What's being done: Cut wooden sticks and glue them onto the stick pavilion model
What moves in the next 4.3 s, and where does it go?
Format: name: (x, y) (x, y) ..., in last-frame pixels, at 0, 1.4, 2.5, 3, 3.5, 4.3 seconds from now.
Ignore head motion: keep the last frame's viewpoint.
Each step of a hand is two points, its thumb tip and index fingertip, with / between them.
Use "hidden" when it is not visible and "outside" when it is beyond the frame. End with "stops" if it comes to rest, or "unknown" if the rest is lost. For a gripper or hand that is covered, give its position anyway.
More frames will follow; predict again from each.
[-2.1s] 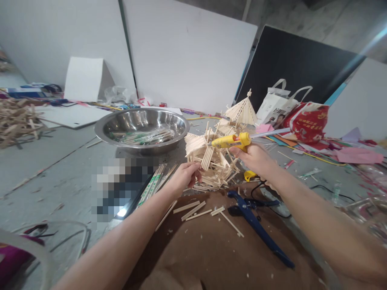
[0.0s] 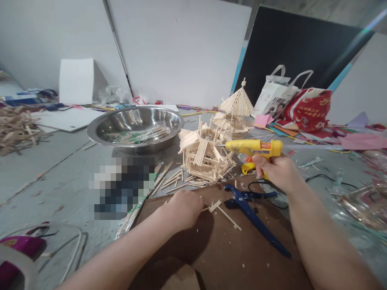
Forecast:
yellow hot glue gun: (255, 147) (253, 148) (239, 145) (236, 145) (237, 144) (233, 152)
short wooden stick: (203, 210) (202, 162) (205, 160) (207, 160) (208, 160) (208, 165)
left hand: (196, 214)/(198, 218) (206, 167)/(203, 173) (206, 168)/(203, 174) (207, 170)/(205, 173) (206, 170)/(205, 173) (208, 173)/(208, 176)
right hand: (253, 157)/(255, 168) (251, 158)/(250, 165) (236, 153)/(239, 157) (232, 152)/(236, 155) (233, 153)/(237, 156) (231, 160)/(233, 160)

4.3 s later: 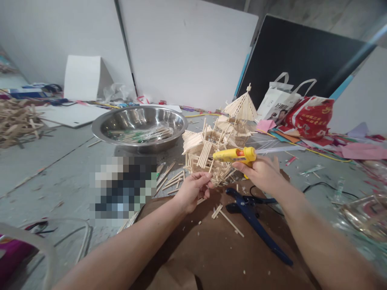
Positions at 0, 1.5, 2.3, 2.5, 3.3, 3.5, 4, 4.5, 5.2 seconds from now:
yellow hot glue gun: (237, 155) (244, 150) (241, 148) (241, 148) (240, 149) (240, 149) (250, 151) (255, 152) (255, 152)
short wooden stick: (211, 168) (209, 158) stops
short wooden stick: hidden hidden hidden hidden hidden hidden hidden (197, 202) (205, 192)
left hand: (212, 176)/(211, 179) (211, 170)/(206, 175) (210, 169)/(205, 175) (210, 169)/(205, 174) (211, 170)/(206, 173) (211, 169)/(205, 173) (205, 193)/(201, 196) (187, 214)/(190, 215) (196, 209)/(200, 206)
right hand: (235, 163)/(237, 163) (241, 158)/(242, 160) (238, 155)/(242, 160) (238, 155)/(242, 160) (237, 157)/(241, 161) (237, 157)/(241, 161) (247, 159)/(246, 163) (251, 161)/(253, 170) (252, 161)/(253, 170)

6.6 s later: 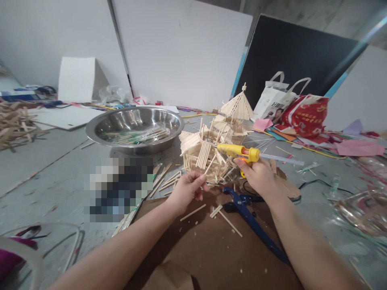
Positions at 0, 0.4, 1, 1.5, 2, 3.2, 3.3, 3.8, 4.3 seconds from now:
short wooden stick: (209, 168) (209, 165) (210, 165) (210, 165) (213, 164) (210, 162) (211, 161) (208, 157) (208, 157)
left hand: (206, 176)/(204, 182) (209, 177)/(206, 181) (208, 177)/(206, 181) (208, 177)/(206, 181) (211, 180)/(209, 182) (210, 175)/(208, 179) (210, 174)/(208, 178) (209, 170)/(205, 175) (210, 169)/(205, 174)
right hand: (237, 161)/(238, 159) (235, 161)/(236, 160) (235, 161)/(237, 160) (239, 161)/(240, 161) (237, 168)/(235, 168) (238, 166)/(238, 165) (239, 165)/(239, 165) (237, 163)/(238, 163) (235, 162)/(237, 162)

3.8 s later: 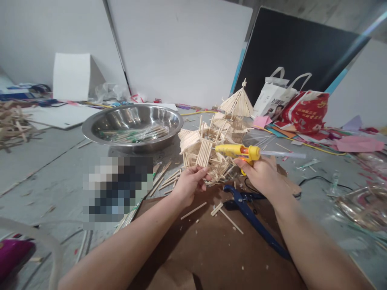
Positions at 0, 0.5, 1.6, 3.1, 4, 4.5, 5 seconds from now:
short wooden stick: (193, 210) (193, 210) (193, 210) (202, 202) (213, 171) stops
left hand: (209, 168)/(205, 174) (210, 167)/(205, 172) (211, 168)/(206, 174) (193, 206)/(195, 205) (211, 183)/(209, 187) stops

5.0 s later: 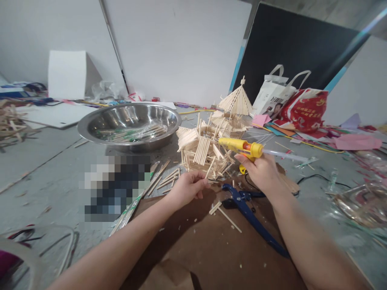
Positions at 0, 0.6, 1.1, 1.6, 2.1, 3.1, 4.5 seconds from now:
yellow hot glue gun: (242, 147) (237, 153) (234, 154) (234, 154) (242, 147) (236, 148) (236, 147)
short wooden stick: (210, 168) (218, 175) (218, 174) (217, 171) (210, 159) (208, 153) (208, 152)
left hand: (209, 181)/(207, 184) (215, 188)/(212, 193) (214, 187)/(211, 192) (212, 183)/(210, 188) (210, 170)/(207, 174) (209, 165)/(206, 170) (209, 165)/(206, 170)
right hand: (238, 156)/(240, 156) (237, 163)/(233, 160) (233, 164)/(232, 161) (233, 164)/(236, 164) (238, 156)/(240, 157) (234, 157)/(236, 157) (233, 157)/(235, 158)

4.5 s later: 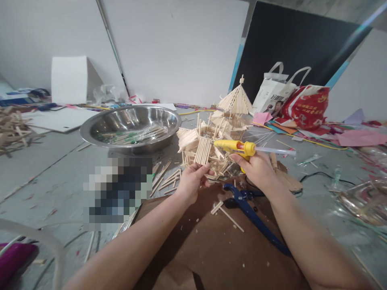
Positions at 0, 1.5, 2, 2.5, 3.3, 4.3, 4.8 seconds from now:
yellow hot glue gun: (236, 147) (238, 146) (246, 144) (245, 145) (240, 145) (238, 146) (245, 146)
short wooden stick: (232, 219) (232, 219) (232, 219) (233, 222) (214, 167) (213, 159) (212, 161)
left hand: (210, 165)/(207, 170) (210, 166)/(206, 171) (210, 199)/(212, 201) (224, 215)/(222, 217) (212, 176)/(211, 186) (216, 171)/(214, 177) (215, 172)/(213, 179)
right hand: (233, 156)/(236, 157) (235, 155)/(238, 157) (242, 154)/(244, 153) (241, 155)/(242, 154) (237, 155)/(238, 156) (235, 156)/(238, 159) (241, 155)/(241, 155)

